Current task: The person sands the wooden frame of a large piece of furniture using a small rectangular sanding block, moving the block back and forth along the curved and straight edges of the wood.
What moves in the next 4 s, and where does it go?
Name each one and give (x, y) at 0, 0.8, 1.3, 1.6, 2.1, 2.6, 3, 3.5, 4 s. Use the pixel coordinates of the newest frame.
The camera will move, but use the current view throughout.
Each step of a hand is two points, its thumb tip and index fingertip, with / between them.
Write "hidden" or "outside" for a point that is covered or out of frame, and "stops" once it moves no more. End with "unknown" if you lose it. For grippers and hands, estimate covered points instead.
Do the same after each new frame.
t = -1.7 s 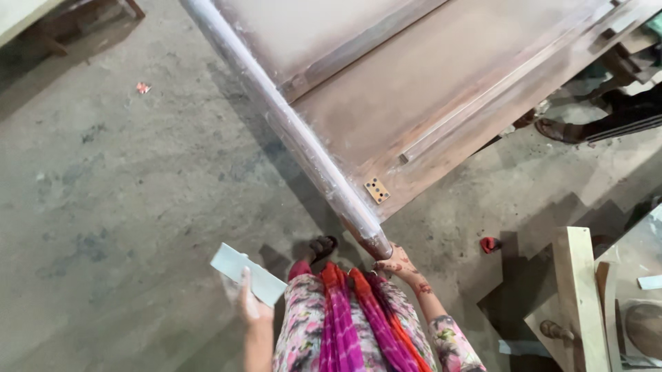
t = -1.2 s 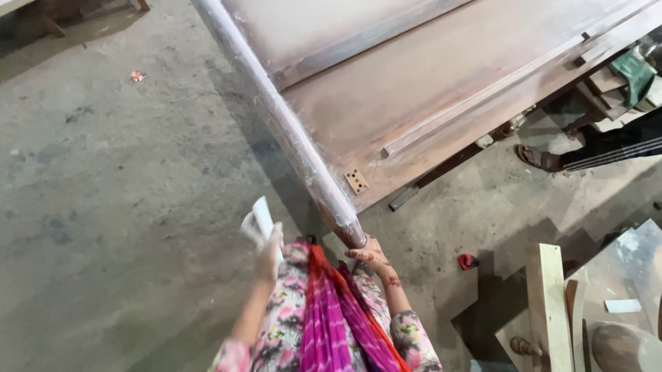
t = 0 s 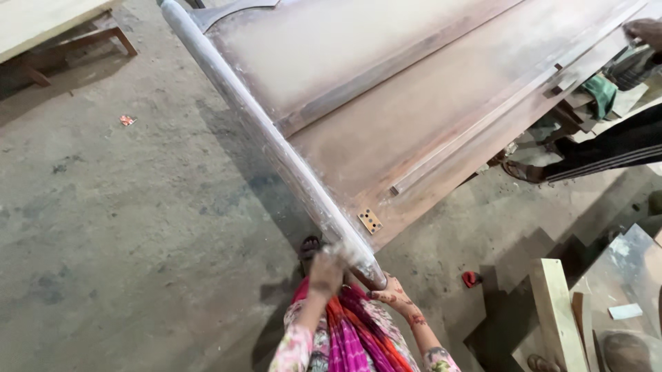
pale rectangular sandpaper pad: (346, 251) (330, 233) (312, 214) (325, 232) (324, 231) (322, 225) (349, 250) (350, 257) (328, 211)
left hand: (332, 257)/(350, 241) (330, 257)/(331, 225) (321, 238)/(311, 207) (335, 251)/(323, 224) (329, 252)/(324, 223) (330, 249)/(319, 215) (342, 263)/(354, 240) (335, 272)/(357, 256) (324, 223)/(334, 203)

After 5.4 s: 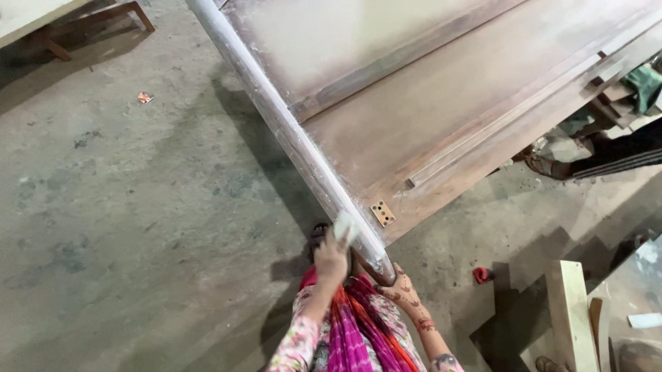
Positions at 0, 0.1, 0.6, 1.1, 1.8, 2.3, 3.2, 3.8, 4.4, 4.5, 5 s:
pale rectangular sandpaper pad: (344, 227) (330, 202) (335, 194) (333, 196) (332, 197) (332, 198) (333, 199) (333, 199) (329, 208) (340, 224) (343, 220)
left hand: (339, 249)/(350, 222) (328, 227)/(335, 200) (334, 223)/(340, 188) (331, 224)/(336, 189) (331, 224)/(337, 191) (330, 221)/(339, 191) (332, 224)/(338, 192) (331, 224)/(336, 192) (329, 233)/(333, 203) (341, 255)/(343, 223) (337, 237)/(347, 214)

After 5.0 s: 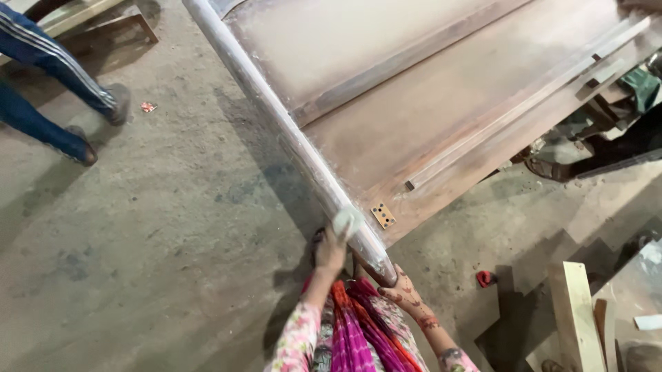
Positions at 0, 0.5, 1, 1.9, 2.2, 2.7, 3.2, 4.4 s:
pale rectangular sandpaper pad: (345, 222) (326, 194) (323, 201) (300, 186) (348, 242) (306, 184) (326, 222) (328, 220)
left hand: (339, 239)/(349, 216) (325, 208)/(323, 191) (324, 219)/(321, 197) (301, 200)/(315, 180) (342, 258)/(354, 235) (308, 203)/(310, 175) (336, 235)/(324, 210) (334, 229)/(342, 219)

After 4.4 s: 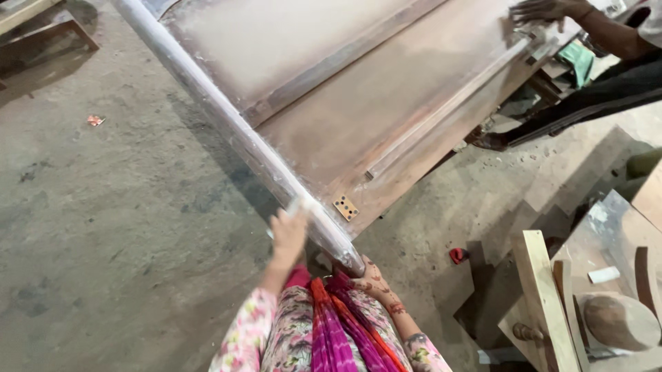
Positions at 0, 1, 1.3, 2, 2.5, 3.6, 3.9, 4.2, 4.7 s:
pale rectangular sandpaper pad: (295, 212) (326, 254) (303, 223) (323, 239) (334, 245) (343, 253) (356, 280) (351, 265) (341, 259)
left hand: (301, 221)/(309, 210) (331, 263)/(335, 248) (301, 219)/(297, 207) (316, 251)/(334, 232) (338, 255)/(352, 242) (343, 261)/(354, 246) (363, 286)/(367, 271) (361, 272)/(362, 259) (361, 269)/(359, 266)
right hand: (349, 281)/(357, 259) (349, 280)/(364, 249) (346, 277)/(359, 249) (355, 267)/(357, 258) (390, 268)/(360, 260) (381, 276)/(358, 266) (381, 278)/(354, 272) (380, 275)/(356, 267) (384, 272)/(359, 261)

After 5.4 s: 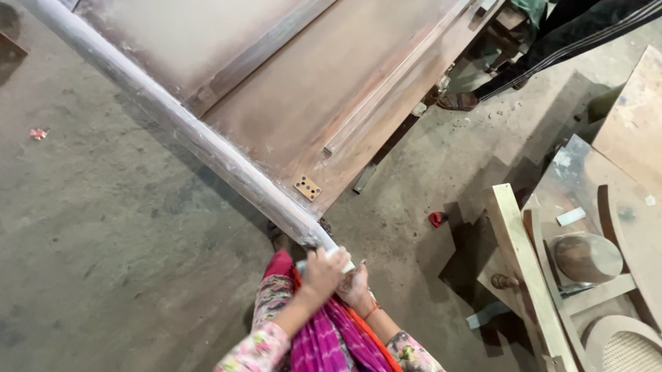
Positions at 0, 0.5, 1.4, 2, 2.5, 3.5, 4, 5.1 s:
pale rectangular sandpaper pad: (333, 260) (307, 243) (317, 253) (309, 230) (293, 219) (293, 224) (311, 234) (330, 243)
left hand: (338, 267)/(346, 251) (314, 251)/(321, 232) (320, 258)/(333, 243) (314, 239)/(324, 224) (302, 228)/(308, 218) (299, 232)/(308, 215) (317, 245)/(327, 228) (339, 255)/(341, 240)

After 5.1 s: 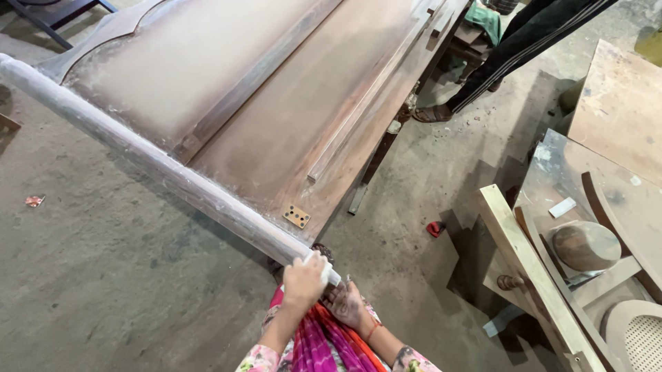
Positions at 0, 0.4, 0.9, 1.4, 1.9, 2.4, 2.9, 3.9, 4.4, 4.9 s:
pale rectangular sandpaper pad: (316, 267) (303, 264) (323, 278) (314, 271) (305, 267) (315, 275) (318, 280) (305, 267) (288, 259) (279, 259)
left hand: (326, 277)/(326, 262) (317, 269)/(314, 258) (329, 279)/(327, 276) (320, 270)/(319, 263) (317, 278)/(317, 259) (326, 283)/(327, 267) (326, 288)/(329, 280) (308, 279)/(319, 263) (295, 272)/(305, 253) (286, 274)/(296, 256)

